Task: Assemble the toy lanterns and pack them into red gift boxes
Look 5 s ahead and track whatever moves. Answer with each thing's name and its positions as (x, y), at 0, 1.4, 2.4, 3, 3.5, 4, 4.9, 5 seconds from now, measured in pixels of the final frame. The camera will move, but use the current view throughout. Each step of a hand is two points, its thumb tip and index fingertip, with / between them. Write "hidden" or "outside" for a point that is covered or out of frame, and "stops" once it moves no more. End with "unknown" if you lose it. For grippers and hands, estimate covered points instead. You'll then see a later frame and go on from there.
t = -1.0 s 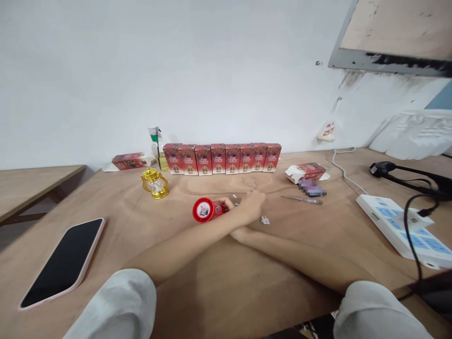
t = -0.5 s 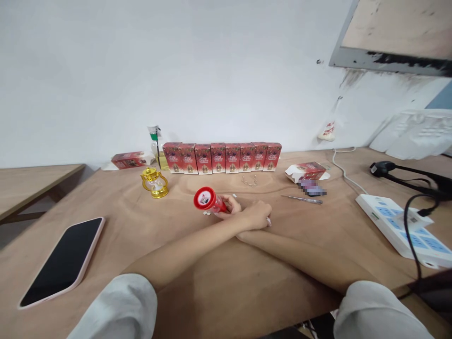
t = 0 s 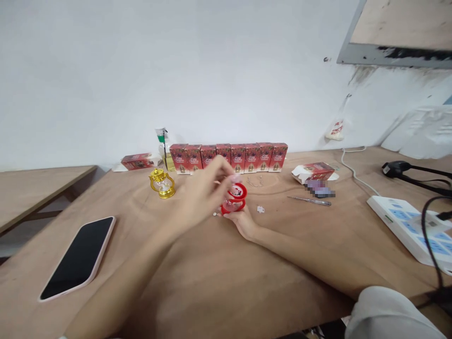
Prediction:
small white battery cover: (235, 178) (224, 184) (225, 208) (225, 209) (223, 211) (226, 207) (231, 204) (229, 203)
left hand: (239, 178)/(237, 180) (225, 187)/(226, 180) (221, 200)/(230, 200) (222, 200)/(231, 202) (220, 201)/(227, 207) (224, 206)/(229, 200) (239, 208)/(242, 211) (239, 210)/(239, 211)

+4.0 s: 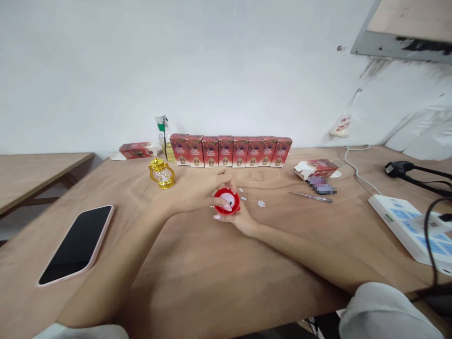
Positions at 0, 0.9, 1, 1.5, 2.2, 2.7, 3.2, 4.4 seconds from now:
red toy lantern: (227, 202) (231, 201) (229, 200) (221, 194) (209, 175) (211, 177) (210, 178) (212, 181)
left hand: (225, 199)/(230, 193) (241, 202)/(244, 205) (241, 204)/(241, 205) (228, 182)/(218, 188) (202, 173)/(196, 181) stops
right hand: (213, 218)/(217, 199) (215, 217)/(220, 199) (214, 218)/(219, 202) (218, 208)/(219, 193) (245, 179)/(249, 180) (239, 191)/(241, 189) (238, 190)/(242, 192) (240, 201)/(242, 199)

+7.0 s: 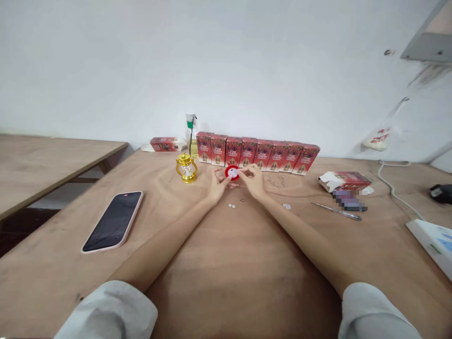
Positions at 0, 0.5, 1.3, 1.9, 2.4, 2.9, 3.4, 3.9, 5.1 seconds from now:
left hand: (234, 175)/(224, 169) (239, 178)/(233, 166) (241, 181)/(235, 168) (241, 181)/(234, 168) (241, 182)/(235, 169) (241, 183)/(236, 171) (241, 183)/(235, 172) (242, 185)/(236, 173) (237, 184)/(227, 171)
right hand: (238, 171)/(238, 173) (241, 173)/(240, 174) (240, 177)/(239, 182) (239, 177)/(237, 179) (238, 176)/(238, 171) (238, 177)/(240, 175) (238, 177)/(241, 177) (239, 177)/(238, 179) (282, 174)/(283, 179)

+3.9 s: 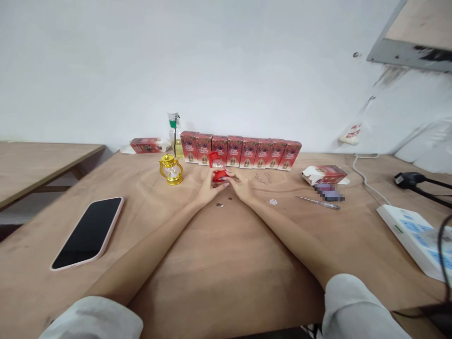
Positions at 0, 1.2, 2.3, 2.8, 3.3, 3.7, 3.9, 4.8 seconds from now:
red toy lantern: (218, 168) (215, 170) (218, 170) (213, 169) (215, 173) (221, 178) stops
left hand: (229, 185)/(222, 172) (224, 184)/(214, 171) (215, 171)/(213, 173) (206, 166)/(209, 169) (208, 167)/(208, 169) (215, 170)/(213, 175) (217, 172)/(215, 178) (217, 173)/(216, 178)
right hand: (226, 177)/(225, 178) (268, 171)/(269, 176) (235, 187)/(240, 178) (243, 177)/(237, 180) (232, 198)/(234, 176) (239, 184)/(248, 167) (234, 192)/(241, 177) (231, 195)/(237, 180)

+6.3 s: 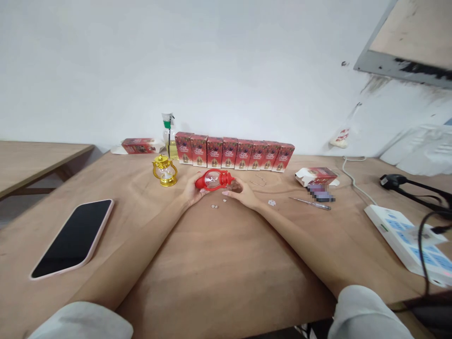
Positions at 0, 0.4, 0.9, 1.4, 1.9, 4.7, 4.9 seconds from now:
left hand: (207, 172)/(212, 175) (210, 173)/(212, 177) (210, 173)/(212, 178) (208, 173)/(211, 179) (211, 177)/(208, 182) (150, 150)/(155, 149) (153, 153)/(161, 152)
right hand: (223, 193)/(226, 180) (225, 190)/(232, 172) (223, 193)/(228, 175) (223, 193)/(227, 175) (225, 198)/(231, 181) unknown

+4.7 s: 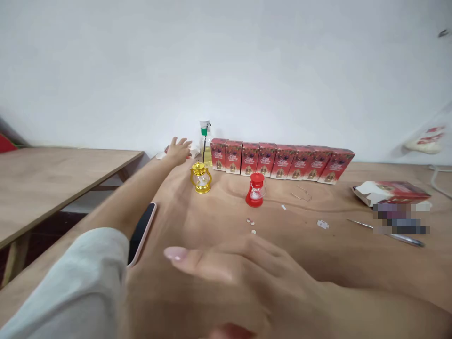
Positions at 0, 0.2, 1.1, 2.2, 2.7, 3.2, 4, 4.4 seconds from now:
open red gift box: (169, 151) (182, 150) hidden (287, 201) (284, 200) stops

